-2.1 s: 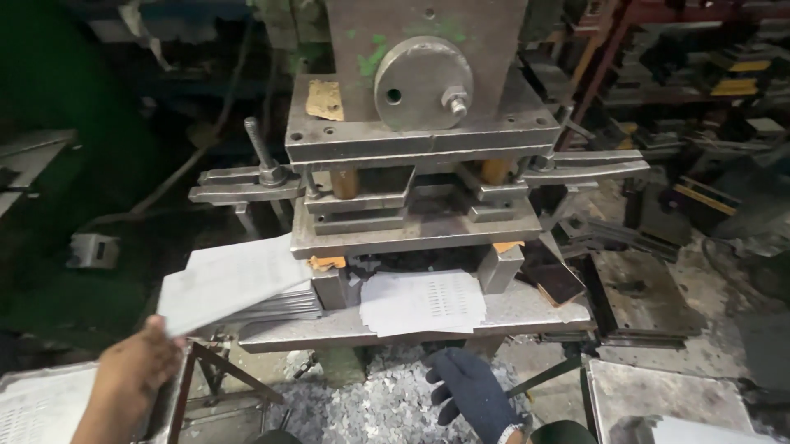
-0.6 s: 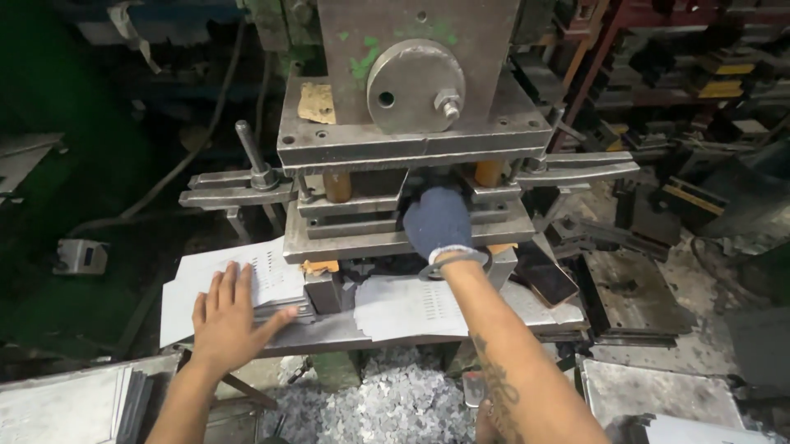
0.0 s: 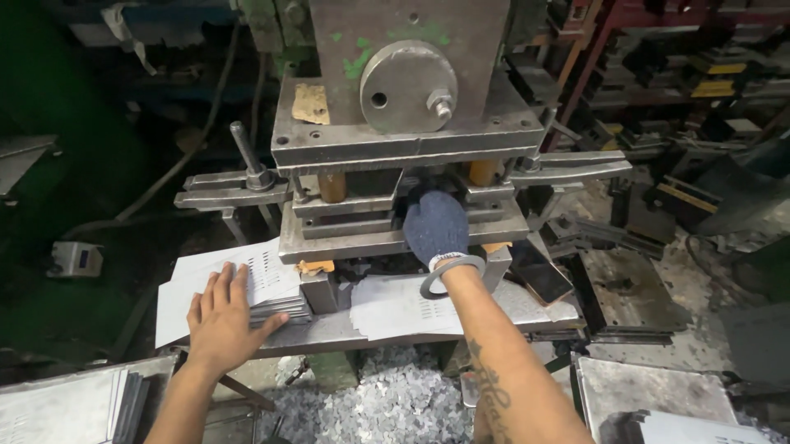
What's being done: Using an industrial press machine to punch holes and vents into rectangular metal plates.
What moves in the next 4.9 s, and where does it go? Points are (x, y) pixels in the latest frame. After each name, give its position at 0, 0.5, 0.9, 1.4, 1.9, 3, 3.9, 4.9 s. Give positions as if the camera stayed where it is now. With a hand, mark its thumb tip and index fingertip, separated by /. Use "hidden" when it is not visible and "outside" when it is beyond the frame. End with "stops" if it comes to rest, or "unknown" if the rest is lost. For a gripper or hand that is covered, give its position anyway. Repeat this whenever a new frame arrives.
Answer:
vented metal plate: (407, 203) (410, 204) (407, 203) (414, 293) (404, 303) stops
vented metal plate: (225, 291) (225, 291) (225, 291) (225, 291) (211, 298) (404, 196) (407, 200) (405, 204)
left hand: (287, 317)/(237, 265) (285, 314)/(238, 264) (279, 320)/(237, 265) (269, 320)/(238, 265) (194, 313)/(217, 274) (305, 332)/(261, 253) stops
right hand: (414, 205)/(421, 213) (416, 203)/(423, 212) (419, 218)/(420, 213) (431, 331)/(414, 335) (426, 327)/(415, 339) (418, 231)/(411, 226) (419, 200)/(425, 210) (423, 205)/(423, 206)

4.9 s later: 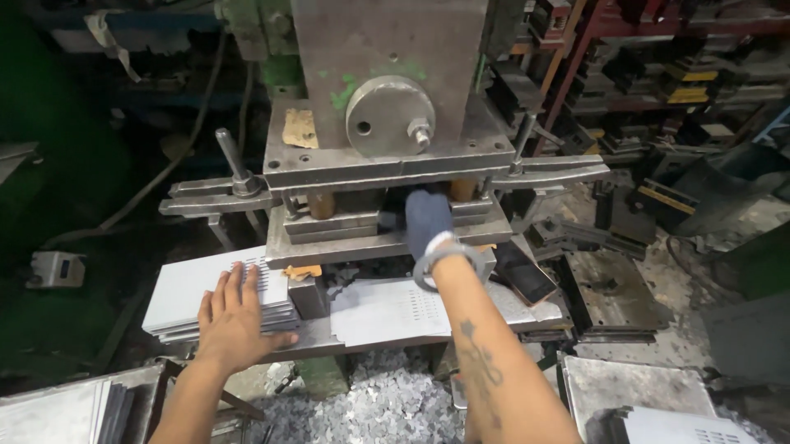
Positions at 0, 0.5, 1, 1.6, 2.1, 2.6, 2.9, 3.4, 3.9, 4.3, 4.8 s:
vented metal plate: (395, 212) (393, 297) (389, 311) stops
vented metal plate: (215, 289) (215, 289) (215, 289) (219, 290) (152, 291) (395, 261) (387, 208) (393, 206) stops
left hand: (294, 343)/(248, 267) (297, 342)/(248, 267) (265, 304)/(215, 265) (152, 314)/(150, 320) (58, 328)/(79, 333) (309, 281)/(323, 280) (312, 246)/(331, 244) (192, 281)/(187, 277) (166, 304)/(148, 317) stops
right hand: (413, 212)/(413, 213) (429, 312)/(413, 313) (428, 338)/(420, 348) (417, 369)/(409, 376) (413, 383)/(407, 386) (383, 316)/(380, 312) (392, 222)/(397, 228) (409, 204)/(415, 214) (405, 210)/(412, 218) (405, 211)/(412, 219) (412, 217)/(411, 215)

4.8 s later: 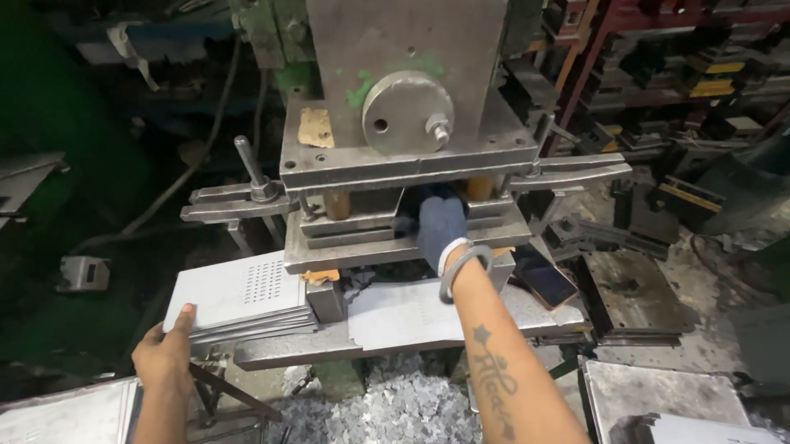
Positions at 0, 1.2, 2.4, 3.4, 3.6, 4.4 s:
vented metal plate: (407, 212) (402, 319) (402, 319) (402, 319) (402, 319) hidden
vented metal plate: (235, 290) (394, 269) (410, 213) (407, 217) (406, 250) (403, 321)
vented metal plate: hidden (233, 294) (233, 294) (233, 294) (224, 300) (413, 264)
left hand: (187, 310)/(168, 324) (303, 293)/(318, 293) (173, 312)/(170, 314) (172, 314)/(169, 320) (148, 336)/(149, 336) (327, 294)/(335, 290)
right hand: (423, 220)/(423, 218) (398, 324)/(392, 326) (421, 218)/(428, 226) (424, 219)/(424, 222) (433, 268)/(415, 271) (416, 318)/(406, 322)

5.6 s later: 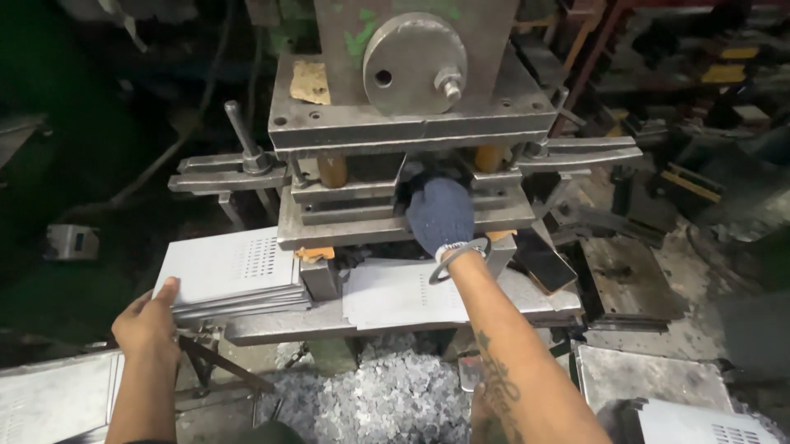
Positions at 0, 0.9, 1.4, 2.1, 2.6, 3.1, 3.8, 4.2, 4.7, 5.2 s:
vented metal plate: (407, 191) (411, 194) (410, 280) (401, 291) (401, 291) (401, 291) (401, 291) (401, 291) hidden hidden
vented metal plate: (226, 268) (226, 268) (203, 276) (405, 235) (401, 187) (403, 186) (407, 187) (409, 188) (414, 281) (404, 289)
vented metal plate: hidden hidden (225, 264) (225, 264) (225, 264) (225, 264) (225, 264) (227, 263) (169, 291) (405, 233)
left hand: (173, 279)/(158, 288) (179, 279)/(163, 291) (133, 313)/(136, 311) (309, 263)/(323, 262) (274, 258)/(289, 250) (178, 276)/(158, 286) (180, 279)/(164, 288) (160, 291)/(160, 296) (98, 340)/(110, 346) (314, 255)/(329, 254)
right hand: (416, 190)/(424, 200) (428, 194)/(432, 194) (441, 312)/(425, 312) (416, 296)/(406, 295) (407, 185)/(411, 192) (415, 187)/(419, 196) (418, 188)/(426, 198) (436, 188)/(436, 187) (453, 307)/(434, 307) (430, 291)/(422, 292)

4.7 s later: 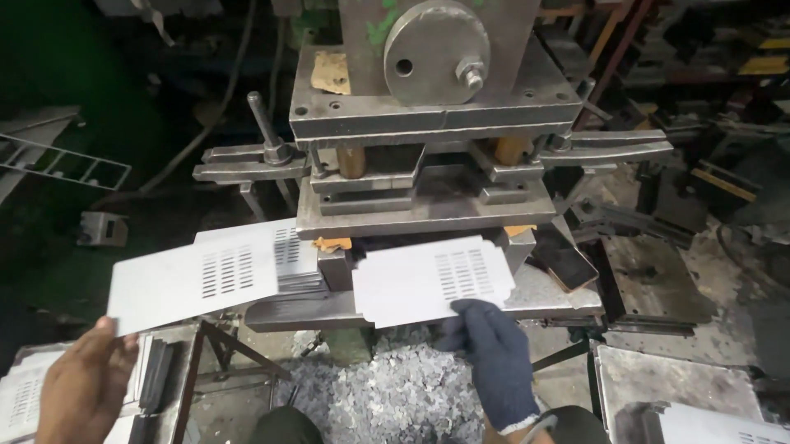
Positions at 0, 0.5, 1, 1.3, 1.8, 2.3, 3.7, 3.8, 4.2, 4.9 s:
vented metal plate: (195, 281) (424, 231) (424, 182) (426, 184) (425, 181) (428, 184) (421, 288) stops
vented metal plate: (281, 247) (281, 247) (281, 247) (281, 247) (281, 247) (247, 253) (434, 177) (428, 178) stops
left hand: (128, 325)/(139, 331) (334, 250)/(348, 250) (294, 253)/(304, 248) (204, 259)/(188, 255) (197, 273)/(190, 279) (181, 277)/(186, 284) (344, 229)/(369, 230) (328, 240)/(350, 240) (195, 266)/(175, 262) (171, 277)/(179, 287)
right hand: (470, 307)/(451, 307) (448, 290)/(439, 291) (435, 184)/(441, 193) (438, 182)/(444, 192) (436, 181)/(443, 190) (446, 185)/(448, 186) (433, 192)/(434, 195) (430, 181)/(432, 185) (443, 180)/(447, 189) (436, 184)/(444, 194)

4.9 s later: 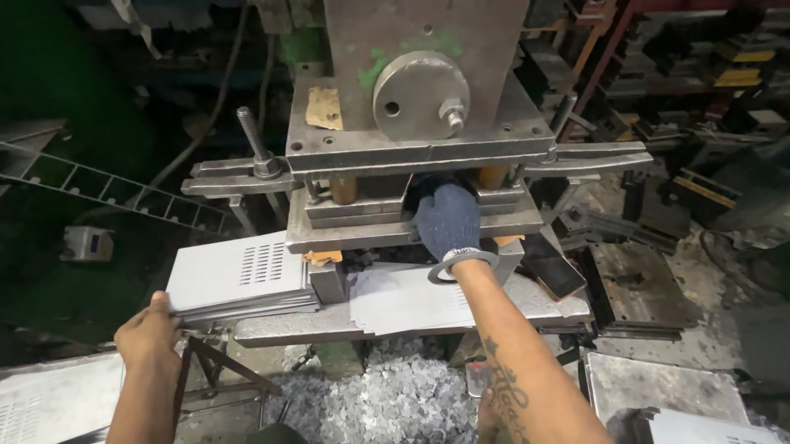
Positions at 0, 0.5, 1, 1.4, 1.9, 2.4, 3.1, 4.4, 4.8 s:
vented metal plate: (415, 197) (421, 197) (418, 298) (408, 305) (408, 305) (408, 305) (408, 305) hidden hidden
vented metal plate: (235, 273) (239, 272) (191, 288) (396, 254) (409, 195) (411, 197) (413, 198) (424, 300) (406, 301)
vented metal plate: hidden hidden (228, 273) (228, 273) (228, 273) (228, 273) (226, 279) (294, 285) (419, 204)
left hand: (160, 294)/(168, 304) (163, 295)/(167, 306) (90, 325)/(113, 333) (299, 275)/(316, 277) (293, 263)/(309, 259) (171, 290)/(155, 295) (145, 312)/(151, 319) (193, 320)/(217, 324) (336, 242)/(365, 244)
right hand: (427, 197)/(434, 207) (443, 188)/(440, 194) (461, 313)/(441, 312) (435, 313)/(430, 308) (416, 198)/(421, 203) (429, 197)/(436, 207) (430, 198)/(438, 207) (447, 317)/(436, 324) (413, 233)/(413, 239)

